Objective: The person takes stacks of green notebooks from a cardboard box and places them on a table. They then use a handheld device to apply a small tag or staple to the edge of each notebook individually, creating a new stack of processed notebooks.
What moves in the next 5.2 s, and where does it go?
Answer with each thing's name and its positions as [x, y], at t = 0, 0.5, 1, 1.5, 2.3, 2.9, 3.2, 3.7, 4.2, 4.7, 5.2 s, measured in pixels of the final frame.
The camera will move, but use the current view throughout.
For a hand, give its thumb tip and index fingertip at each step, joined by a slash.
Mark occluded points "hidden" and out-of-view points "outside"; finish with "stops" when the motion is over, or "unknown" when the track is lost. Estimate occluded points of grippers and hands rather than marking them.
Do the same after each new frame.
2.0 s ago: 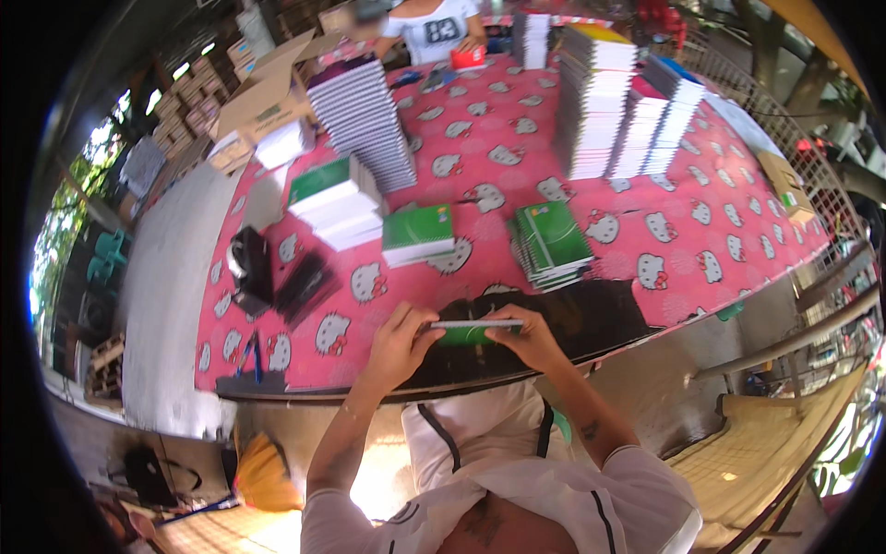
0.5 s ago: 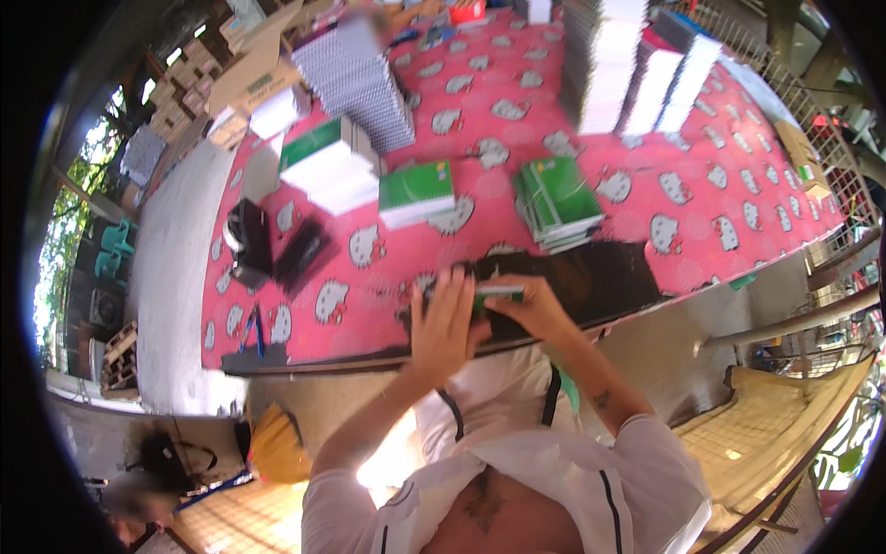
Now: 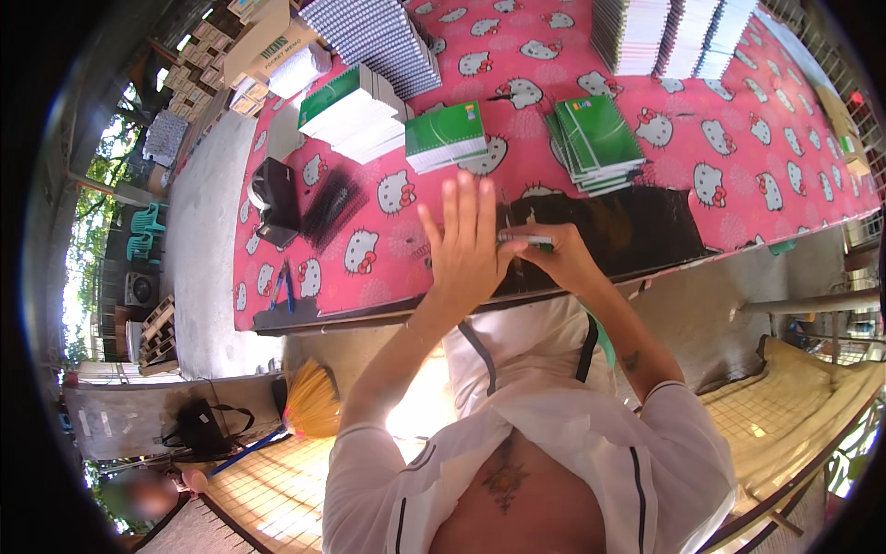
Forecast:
green pocket notebook: [509, 240] [505, 240] [510, 245] [486, 250] [531, 240] [529, 204] [602, 115] [599, 125] stops
green pocket notebook: [444, 127] [444, 127] [444, 127] [444, 127] [444, 127] [444, 127] [445, 126] [539, 218] [521, 226] [516, 231] [507, 234]
black spiral binding coil: [426, 247] [419, 240] [414, 242] [483, 243] hidden hidden hidden hidden hidden hidden hidden
black spiral binding coil: hidden hidden hidden hidden hidden hidden hidden hidden hidden [384, 208] [455, 242]
left hand: [524, 244]/[478, 185] [526, 258]/[496, 206] [501, 247]/[504, 233] [538, 303]/[505, 245] [525, 244]/[519, 227] [515, 232]/[520, 211] [459, 148]/[456, 130] [510, 233]/[515, 214] [350, 237]/[324, 215] [406, 233]/[397, 208] [466, 250]/[453, 220]
right hand: [516, 248]/[508, 227] [508, 250]/[503, 233] [505, 253]/[502, 236] [507, 256]/[500, 236] [529, 250]/[522, 226] [541, 220]/[536, 189] [611, 146]/[614, 110] [522, 233]/[524, 178] [543, 235]/[554, 213] [534, 237]/[529, 220] [520, 236]/[518, 224]

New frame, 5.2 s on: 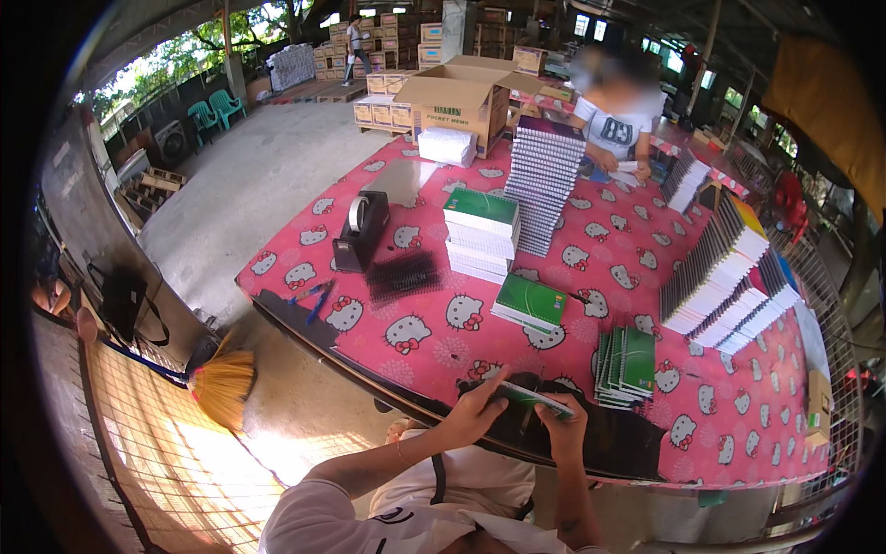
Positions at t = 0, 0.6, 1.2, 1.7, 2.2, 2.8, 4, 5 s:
black spiral binding coil: [494, 381] [492, 380] [486, 369] [485, 369] [479, 366] [485, 376] [504, 379] hidden
left hand: [499, 392]/[504, 365] [491, 389]/[497, 388] [491, 387]/[499, 373] [496, 393]/[500, 382] [491, 386]/[495, 377] [495, 390]/[502, 375] [514, 395]/[514, 382] [527, 405]/[529, 389]

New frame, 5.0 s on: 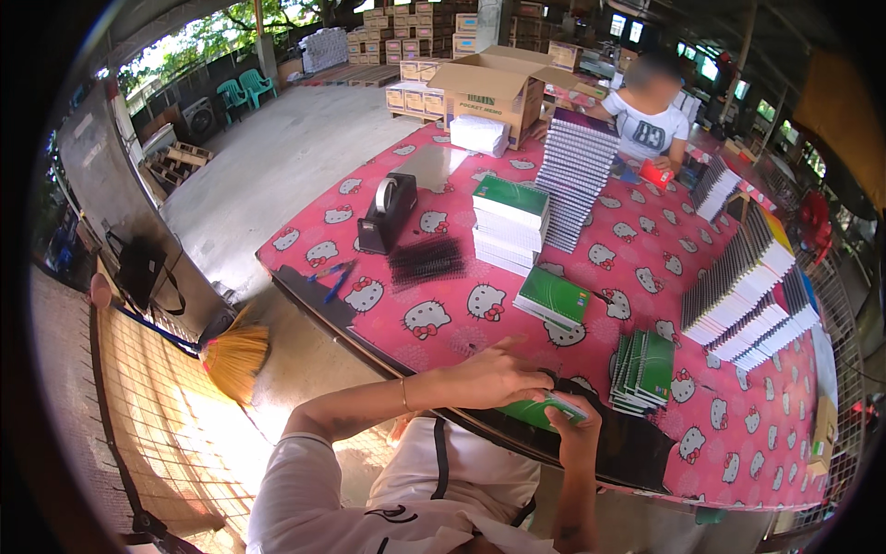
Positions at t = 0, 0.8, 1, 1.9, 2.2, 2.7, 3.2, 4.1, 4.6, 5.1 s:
green pocket notebook: [540, 410] [547, 405] [544, 406] [549, 408] [531, 403] [553, 416] [558, 420] [579, 385] [646, 356] [646, 356]
green pocket notebook: [555, 294] [555, 294] [555, 294] [555, 294] [555, 294] [555, 294] [555, 294] [555, 294] [569, 294] [555, 382]
black spiral binding coil: hidden [517, 370] [501, 359] [499, 360] [520, 383] hidden hidden hidden hidden hidden
left hand: [541, 402]/[544, 386] [526, 441]/[537, 396] [525, 437]/[535, 389] [548, 430]/[558, 373] [539, 450]/[552, 399] [548, 410]/[555, 400] [550, 420]/[558, 406] [577, 385]/[585, 368] [547, 296]/[559, 286] [431, 271]/[432, 261]
right hand: [547, 410]/[554, 395] [550, 410]/[556, 396] [545, 406]/[551, 391] [538, 413]/[542, 398] [538, 413]/[541, 397] [533, 417]/[543, 401] [572, 424]/[571, 416] [584, 407]/[604, 383] [650, 364]/[679, 348] [568, 392]/[576, 383]

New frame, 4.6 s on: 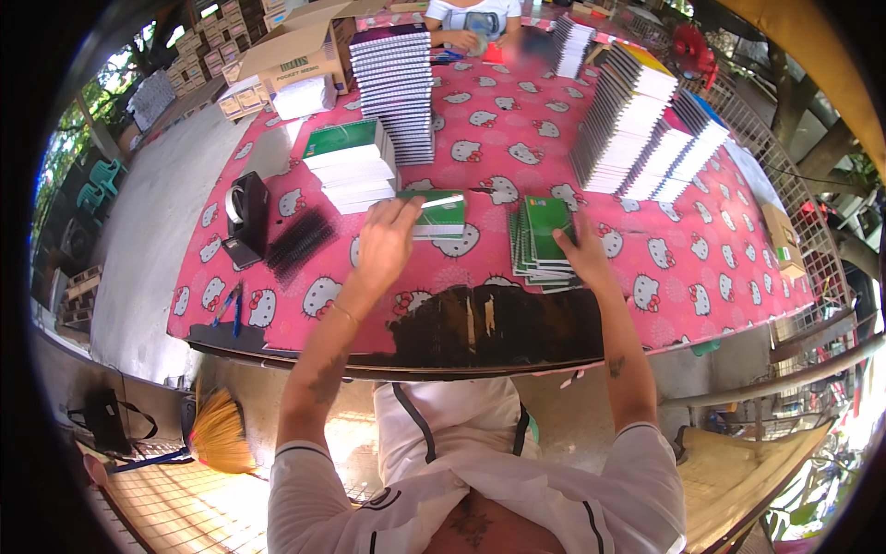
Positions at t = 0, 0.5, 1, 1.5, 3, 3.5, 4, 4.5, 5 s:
green pocket notebook: [433, 205] [464, 297] [463, 301] [463, 307] [461, 317] [457, 322] [457, 321] [463, 325] [438, 322]
black spiral binding coil: hidden hidden [412, 296] [401, 295] [405, 292] [410, 306] [362, 309] [381, 310] [431, 314]
left hand: [412, 218]/[419, 202] [301, 254]/[297, 245] [419, 301]/[410, 271] [409, 304]/[409, 289] [440, 305]/[436, 292] [437, 322]/[437, 306] [454, 321]/[422, 267] [467, 353]/[441, 301] [474, 374]/[449, 322]
right hand: [556, 234]/[581, 206] [483, 300]/[486, 288] [473, 307]/[468, 291] [476, 311]/[469, 296] [473, 318]/[465, 302] [473, 324]/[463, 308] [460, 326]/[452, 308] [459, 329]/[449, 312] [454, 330]/[447, 311]

